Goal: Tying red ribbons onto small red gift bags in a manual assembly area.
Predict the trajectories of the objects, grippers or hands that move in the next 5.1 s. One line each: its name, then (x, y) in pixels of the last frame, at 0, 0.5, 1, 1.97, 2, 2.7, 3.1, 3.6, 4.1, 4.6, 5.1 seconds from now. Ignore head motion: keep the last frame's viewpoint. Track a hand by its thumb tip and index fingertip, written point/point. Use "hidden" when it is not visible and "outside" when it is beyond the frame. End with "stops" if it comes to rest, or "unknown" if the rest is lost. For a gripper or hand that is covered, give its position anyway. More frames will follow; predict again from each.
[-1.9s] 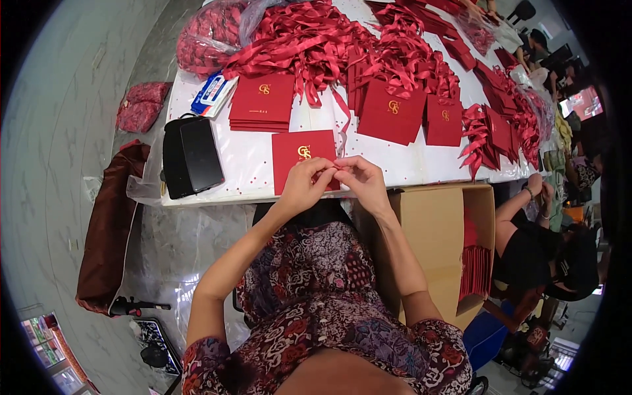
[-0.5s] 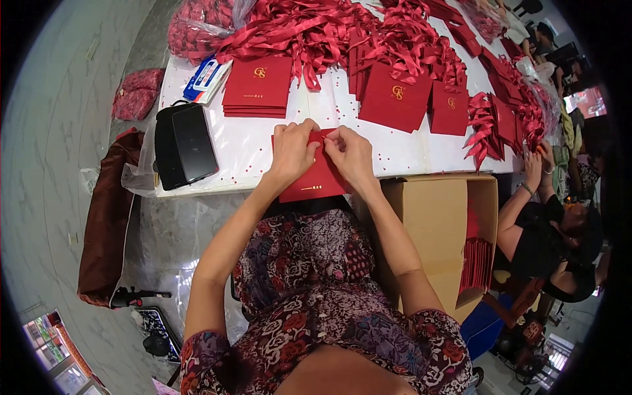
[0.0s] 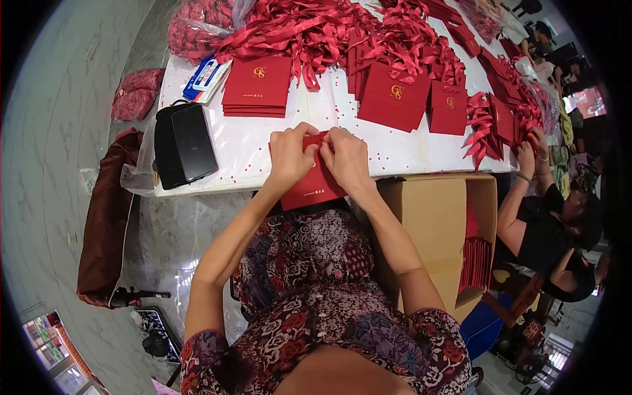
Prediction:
red gift bag with gold logo: (308, 172) (306, 173) (298, 168) (307, 156) (304, 156) (303, 154) (304, 154) (315, 160) (318, 165) (321, 162) (317, 178)
red satin ribbon: hidden hidden (329, 192) (335, 158) (336, 157) (310, 150) (330, 133) (344, 136) (349, 144) (347, 137) (342, 177)
left hand: (311, 145)/(314, 135) (314, 150)/(317, 139) (316, 156)/(321, 149) (314, 128)/(308, 119) (316, 128)/(310, 119) (295, 156)/(299, 146) (287, 155)/(283, 138) (298, 149)/(291, 127) (296, 142)/(294, 136) (304, 142)/(296, 138) (314, 156)/(315, 150)
right hand: (324, 144)/(330, 141) (322, 148)/(329, 142) (326, 146)/(332, 152) (330, 146)/(331, 155) (331, 141)/(330, 150) (319, 147)/(321, 135) (308, 157)/(309, 151) (315, 148)/(319, 145) (307, 145)/(315, 145) (313, 147)/(314, 136) (319, 146)/(316, 148)

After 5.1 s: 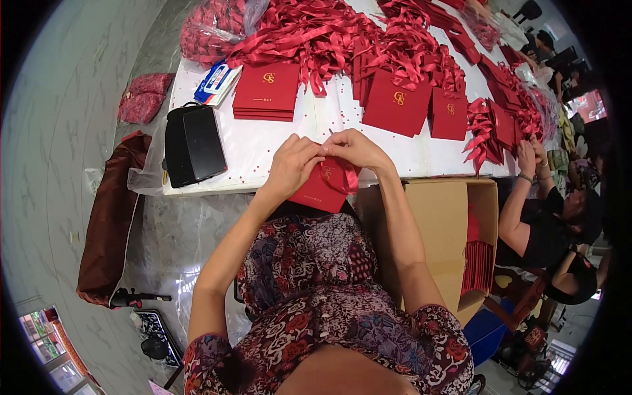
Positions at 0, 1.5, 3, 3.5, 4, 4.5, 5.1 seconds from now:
red gift bag with gold logo: (322, 182) (322, 187) (349, 180) (348, 146) (310, 139) (305, 153) (302, 152)
red satin ribbon: (347, 180) (316, 167) (357, 133) (348, 114) (311, 97) (300, 129) (297, 128)
red satin ribbon: hidden hidden hidden hidden hidden (324, 88) (323, 150)
left hand: (320, 159)/(320, 153) (313, 148)/(310, 140) (329, 186)/(333, 160) (332, 157)/(329, 135) (318, 164)/(315, 134) (334, 176)/(322, 145) (321, 137)/(330, 138)
right hand: (324, 150)/(321, 152) (327, 133)/(327, 137) (374, 106)/(375, 110) (375, 140)/(382, 129) (333, 141)/(330, 135) (327, 95)/(331, 92) (325, 181)/(328, 176)

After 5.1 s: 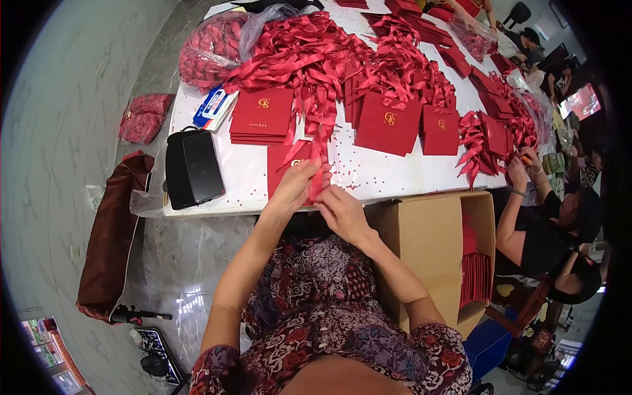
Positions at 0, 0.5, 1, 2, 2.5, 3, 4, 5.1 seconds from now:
red gift bag with gold logo: (294, 173) (294, 173) (294, 173) (294, 173) (308, 185) (306, 187) (301, 190) (303, 183)
red satin ribbon: (293, 151) (293, 151) (293, 151) (293, 138) (293, 132) (297, 141) (297, 147) (297, 132)
red satin ribbon: (317, 173) (304, 190) (300, 189) (301, 177) hidden hidden (322, 204) (329, 184)
left hand: (316, 160)/(325, 160) (310, 169)/(315, 169) (307, 173)/(305, 168) (300, 181)/(298, 171) (305, 163)/(303, 149) (310, 167)/(312, 158) (302, 172)/(311, 167) (310, 154)/(304, 147)
right hand: (320, 203)/(323, 198) (324, 155)/(322, 148) (325, 156)/(324, 153) (318, 136)/(320, 133) (318, 160)/(325, 157) (321, 163)/(331, 162) (311, 171)/(316, 175) (328, 184)/(338, 189)

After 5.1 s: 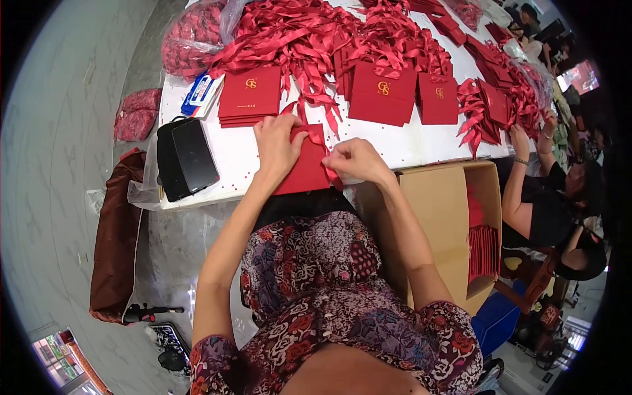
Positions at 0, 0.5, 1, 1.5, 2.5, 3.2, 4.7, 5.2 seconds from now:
red gift bag with gold logo: (298, 160) (296, 161) (296, 161) (305, 165) (312, 168) (304, 180) (308, 178) (308, 173)
red satin ribbon: (289, 109) (289, 115) (289, 115) (294, 117) (292, 122) (302, 122) (300, 128) (311, 130)
red satin ribbon: (327, 160) (321, 151) (319, 136) (331, 137) (332, 136) (318, 175) (310, 165) (320, 160)
left hand: (304, 130)/(298, 123) (309, 169)/(310, 163) (294, 160)/(291, 153) (285, 149)/(277, 134) (290, 145)/(285, 141) (291, 153)/(292, 148) (299, 131)/(294, 128) (302, 133)/(297, 123)
right hand: (325, 159)/(337, 164) (329, 136)/(340, 143) (291, 173)/(290, 156) (300, 148)/(304, 145) (297, 150)/(302, 147) (298, 143)/(295, 146) (307, 125)/(308, 120) (313, 120)/(311, 121)

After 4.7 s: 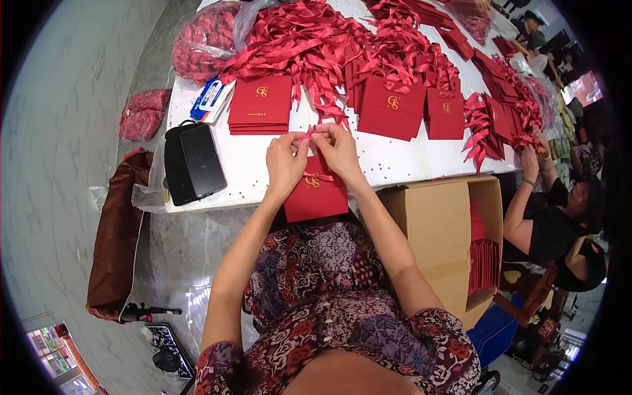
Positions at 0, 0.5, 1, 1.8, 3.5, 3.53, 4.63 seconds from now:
red gift bag with gold logo: (314, 188) (314, 183) (319, 196) (395, 123) stops
red gift bag with gold logo: (261, 101) (261, 101) (261, 101) (261, 101) (261, 101) (261, 101) (307, 186)
red satin ribbon: (308, 138) (319, 141) (339, 147) (400, 84) hidden hidden hidden
red satin ribbon: (316, 175) (327, 170) (327, 143) (404, 97) hidden hidden hidden
red satin ribbon: hidden hidden hidden hidden (330, 136) (330, 137) (320, 152)
left hand: (306, 141)/(302, 137) (310, 144)/(306, 134) (320, 191)/(307, 166) (308, 147)/(301, 135) (323, 170)/(323, 165) (325, 170)/(325, 165) (313, 163)/(310, 152)
right hand: (315, 135)/(316, 131) (321, 131)/(319, 132) (338, 115)/(339, 117) (403, 122)/(428, 110) (326, 167)/(325, 160) (328, 165)/(328, 159) (320, 159)/(324, 157)

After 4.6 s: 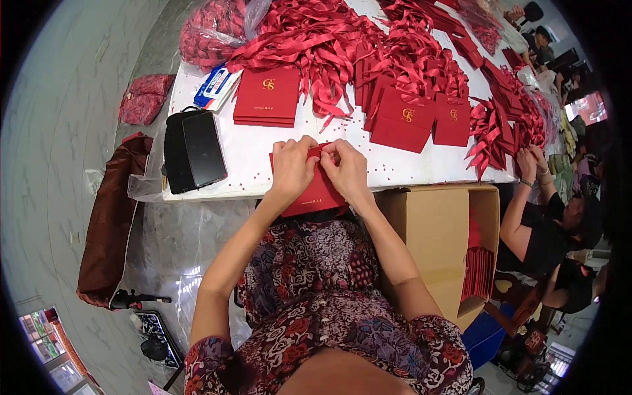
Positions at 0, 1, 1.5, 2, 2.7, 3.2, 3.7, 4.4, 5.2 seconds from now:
red gift bag with gold logo: (308, 182) (305, 182) (299, 179) (291, 171) (309, 177) (309, 172) stops
red satin ribbon: (324, 148) (336, 173) (342, 186) (327, 175) (332, 170) (328, 160) (332, 155) (337, 162) (342, 142)
left hand: (316, 159)/(314, 147) (315, 161)/(317, 154) (305, 157)/(310, 149) (316, 156)/(321, 151) (305, 152)/(301, 139) (306, 146)/(300, 133) (287, 125)/(297, 129) (327, 177)/(326, 171) (298, 167)/(287, 151)
right hand: (323, 156)/(328, 153) (322, 158)/(326, 159) (320, 151)/(325, 148) (321, 149)/(322, 153) (400, 118)/(376, 129) (328, 163)/(340, 160) (335, 159)/(344, 163) (357, 137)/(361, 135) (322, 169)/(323, 161)

